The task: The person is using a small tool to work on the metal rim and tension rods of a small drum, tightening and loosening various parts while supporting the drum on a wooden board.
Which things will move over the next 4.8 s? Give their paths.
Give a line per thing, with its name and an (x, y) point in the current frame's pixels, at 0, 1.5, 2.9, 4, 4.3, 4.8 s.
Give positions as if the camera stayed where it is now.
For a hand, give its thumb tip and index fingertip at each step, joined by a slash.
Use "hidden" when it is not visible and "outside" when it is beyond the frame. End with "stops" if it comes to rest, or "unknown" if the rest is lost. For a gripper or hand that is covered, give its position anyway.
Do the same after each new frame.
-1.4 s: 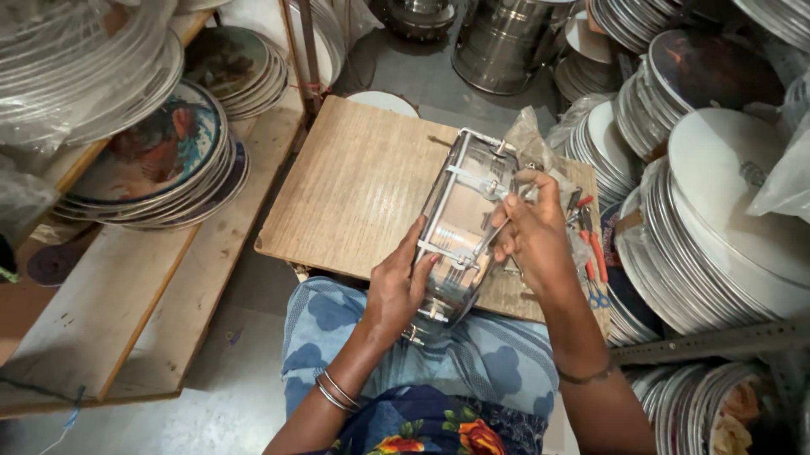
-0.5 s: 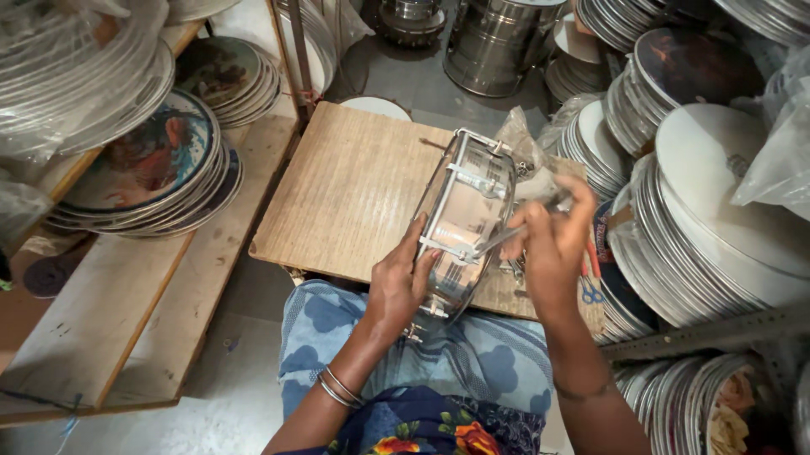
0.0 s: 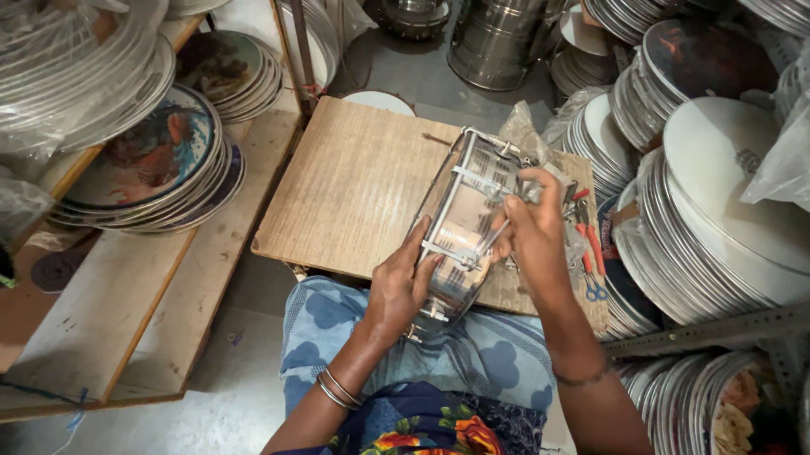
small chrome drum: (461, 231) (457, 229) (461, 227) (456, 224) (455, 227) (435, 242)
flat metal wrench: (502, 226) (503, 235) (500, 265) (495, 235) (494, 234) (455, 291)
left hand: (436, 255)/(423, 216) (434, 249)/(420, 212) (431, 253)/(416, 215) (434, 243)/(421, 208) (431, 245)/(415, 211) (429, 210)/(421, 174)
right hand: (510, 197)/(520, 173) (505, 220)/(517, 200) (495, 268)/(499, 262) (497, 224)/(503, 211) (497, 224)/(503, 208) (439, 300)/(441, 296)

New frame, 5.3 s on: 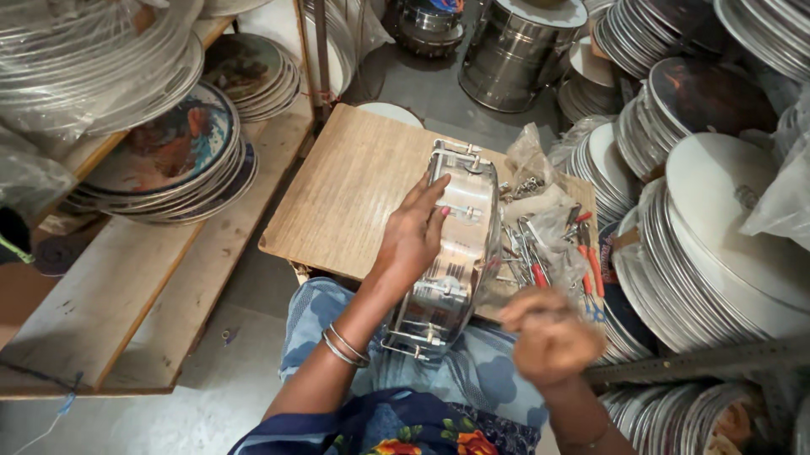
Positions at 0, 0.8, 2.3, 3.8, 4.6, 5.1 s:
small chrome drum: (449, 246) (468, 250) (465, 255) stops
flat metal wrench: (525, 310) (529, 218) (504, 231) (521, 228) (519, 226) (522, 254)
left hand: (444, 209)/(444, 176) (463, 238)/(468, 199) (457, 248)/(460, 208) (465, 255)/(471, 216) (466, 256)/(470, 216) (460, 254)/(463, 214)
right hand: (531, 313)/(545, 315) (544, 187)/(552, 170) (508, 205)/(506, 185) (527, 187)/(523, 175) (528, 189)/(525, 175) (524, 246)/(537, 231)

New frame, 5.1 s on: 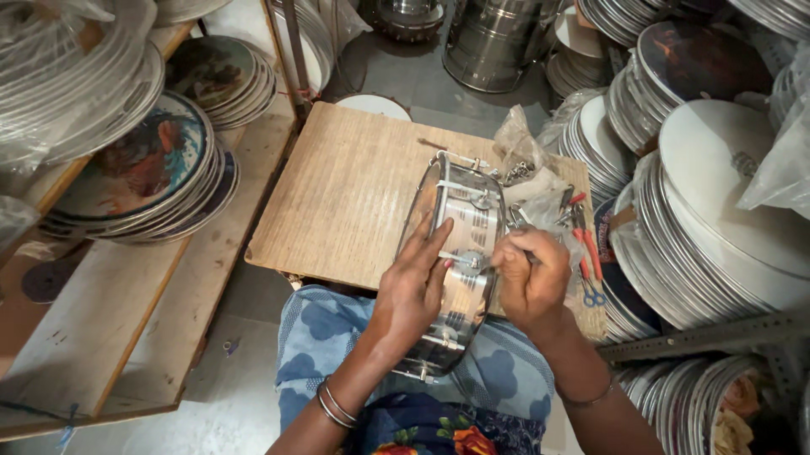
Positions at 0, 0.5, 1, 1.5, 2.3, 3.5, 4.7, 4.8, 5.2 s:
flat metal wrench: (509, 259) (494, 219) (506, 237) (523, 223) (520, 209) (503, 251) (525, 256) (525, 252) (501, 243)
right hand: (510, 251)/(522, 235) (498, 171)/(489, 163) (512, 217)/(521, 193) (545, 192)/(554, 169) (553, 169)/(557, 155) (511, 239)/(521, 223) (540, 244)/(559, 230) (538, 244)/(556, 230) (507, 220)/(516, 198)

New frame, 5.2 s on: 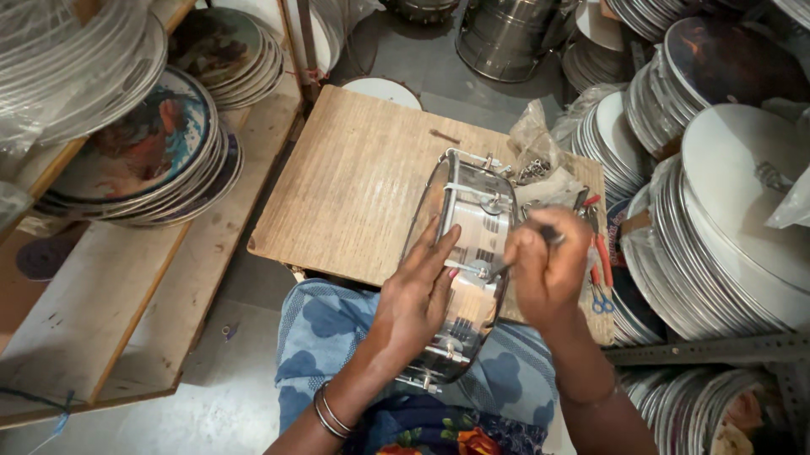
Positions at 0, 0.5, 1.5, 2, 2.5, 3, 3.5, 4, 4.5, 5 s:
small chrome drum: (461, 268) (458, 271) (462, 274) (463, 272) (461, 247) (453, 214) (459, 225) (459, 250) (471, 258) (473, 254)
flat metal wrench: (519, 257) (545, 228) (546, 234) (533, 350) (512, 348) (491, 346) (471, 345) (477, 360) (523, 336) (615, 289)
left hand: (450, 269)/(452, 226) (443, 257)/(444, 214) (458, 274)/(461, 233) (457, 264)/(461, 246) (460, 243)/(461, 232) (474, 237)/(471, 225) (452, 208)/(453, 195) (458, 228)/(419, 174) (464, 226)/(435, 171) (470, 233)/(443, 199)
right hand: (527, 232)/(538, 210) (580, 199)/(597, 175) (569, 184)/(568, 164) (531, 296)/(521, 295) (351, 266)/(348, 282) (330, 315)/(321, 320) (459, 306)/(454, 300) (474, 322)/(468, 321) (524, 314)/(528, 318) (619, 268)/(610, 256)

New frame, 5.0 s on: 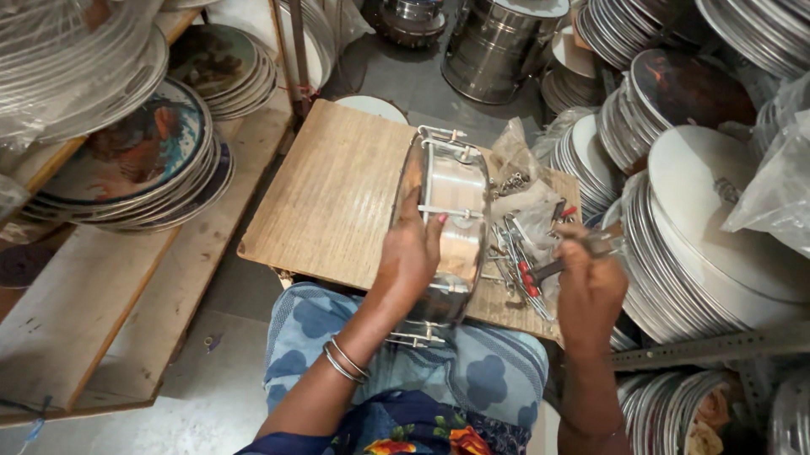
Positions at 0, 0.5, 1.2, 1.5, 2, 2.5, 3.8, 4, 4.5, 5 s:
small chrome drum: (443, 236) (448, 244) (455, 230) (453, 231) (453, 234) (446, 244) (459, 248) (455, 244) (458, 250) (457, 251)
flat metal wrench: (563, 262) (540, 250) (497, 322) (505, 314) (504, 283) (548, 271) (518, 240) (526, 240) (538, 280) (540, 292)
left hand: (441, 217)/(417, 186) (441, 241)/(415, 197) (448, 221)/(422, 183) (448, 217)/(420, 182) (446, 218)/(421, 182) (431, 235)/(412, 196) (445, 261)/(428, 217) (439, 258)/(423, 214) (444, 263)/(428, 217) (443, 266)/(424, 220)
right hand: (566, 243)/(560, 234) (545, 240)/(600, 212) (496, 316)/(519, 312) (507, 314)/(534, 315) (507, 276)/(529, 262) (569, 269)/(602, 267) (542, 198)/(550, 185) (547, 215)/(562, 200) (557, 268)/(585, 261) (549, 292)/(578, 292)

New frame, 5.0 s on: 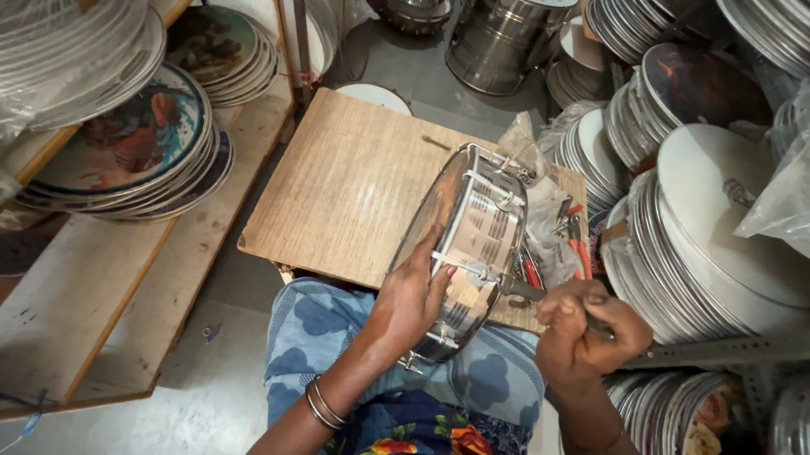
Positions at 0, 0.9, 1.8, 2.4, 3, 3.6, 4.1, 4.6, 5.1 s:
flat metal wrench: (553, 302) (523, 278) (511, 310) (526, 255) (523, 282) (517, 292) (561, 248) (528, 262) (537, 260)
left hand: (449, 270)/(431, 222) (441, 271)/(425, 222) (445, 270)/(429, 224) (442, 274)/(428, 229) (443, 274)/(428, 228) (443, 271)/(430, 226) (438, 259)/(421, 217) (440, 265)/(426, 223) (436, 255)/(419, 215)
right hand: (562, 302)/(593, 304) (540, 266)/(565, 258) (508, 314)/(510, 322) (544, 220)/(555, 209) (539, 268)/(559, 259) (527, 287)/(544, 283) (589, 227)/(607, 216) (541, 243)/(560, 233) (564, 247)/(589, 237)

